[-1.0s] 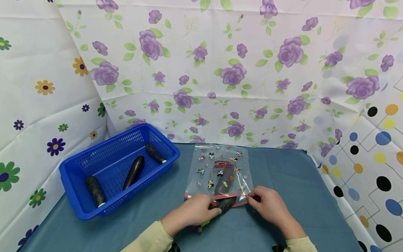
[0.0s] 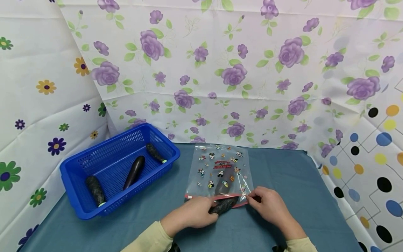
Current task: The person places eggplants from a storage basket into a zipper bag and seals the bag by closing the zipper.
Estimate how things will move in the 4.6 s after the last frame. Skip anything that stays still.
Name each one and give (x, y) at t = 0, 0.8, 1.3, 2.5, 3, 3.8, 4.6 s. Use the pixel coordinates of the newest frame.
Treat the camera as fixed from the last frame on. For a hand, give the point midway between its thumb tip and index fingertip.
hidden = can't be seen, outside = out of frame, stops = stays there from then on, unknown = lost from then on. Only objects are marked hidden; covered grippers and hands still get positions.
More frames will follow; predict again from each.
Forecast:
dark eggplant with bright green stem: (224, 206) (226, 203) (229, 201) (232, 197) (233, 195) (234, 192) (236, 189)

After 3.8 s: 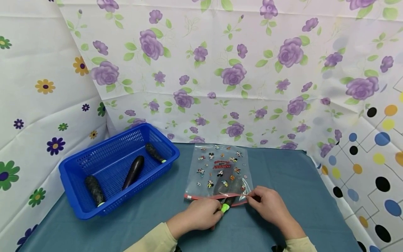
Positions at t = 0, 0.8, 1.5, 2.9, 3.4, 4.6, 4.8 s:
left hand: (219, 215) (222, 212) (227, 208) (222, 207) (220, 210) (194, 176) (186, 169)

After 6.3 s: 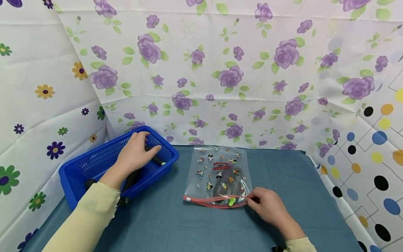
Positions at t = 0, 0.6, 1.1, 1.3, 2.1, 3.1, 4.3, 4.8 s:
long glossy purple eggplant: (132, 178) (132, 178) (132, 178) (132, 178) (134, 174) (132, 177) (129, 171) (131, 164)
left hand: (154, 140) (149, 140) (143, 142) (140, 145) (136, 161) (134, 173) (133, 166) (134, 159)

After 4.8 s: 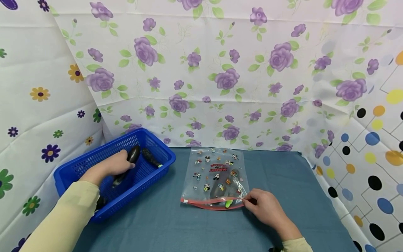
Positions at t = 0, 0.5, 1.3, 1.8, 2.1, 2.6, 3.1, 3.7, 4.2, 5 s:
long glossy purple eggplant: (127, 166) (131, 157) (144, 149) (148, 150) (152, 150) (159, 154) (170, 165) (184, 181) (192, 194) (196, 210)
left hand: (131, 162) (136, 151) (146, 143) (150, 142) (154, 144) (162, 147) (173, 156) (186, 172) (194, 185) (200, 202)

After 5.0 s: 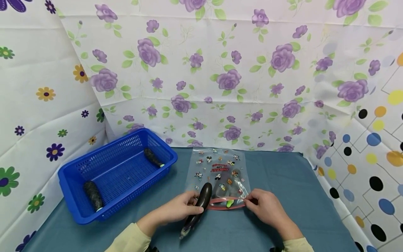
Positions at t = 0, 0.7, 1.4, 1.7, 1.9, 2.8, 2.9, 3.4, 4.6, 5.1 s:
long glossy purple eggplant: (198, 209) (198, 221) (197, 224) (197, 225) (197, 226) (196, 226) (196, 226) (196, 226) (198, 228) (199, 224)
left hand: (201, 202) (202, 210) (201, 217) stops

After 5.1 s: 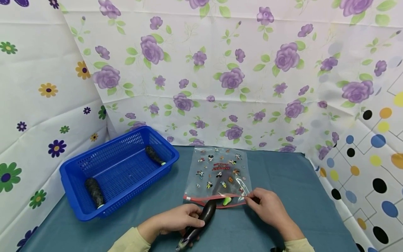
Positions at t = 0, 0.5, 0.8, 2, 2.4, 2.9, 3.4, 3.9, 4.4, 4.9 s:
long glossy purple eggplant: (200, 223) (198, 218) (199, 216) (201, 209) (202, 206) (201, 205) (205, 200) (207, 197) (209, 194) (210, 192)
left hand: (203, 217) (203, 210) (204, 210) (198, 209) (198, 208) (195, 208) (196, 212) (196, 209) (197, 212) (197, 215)

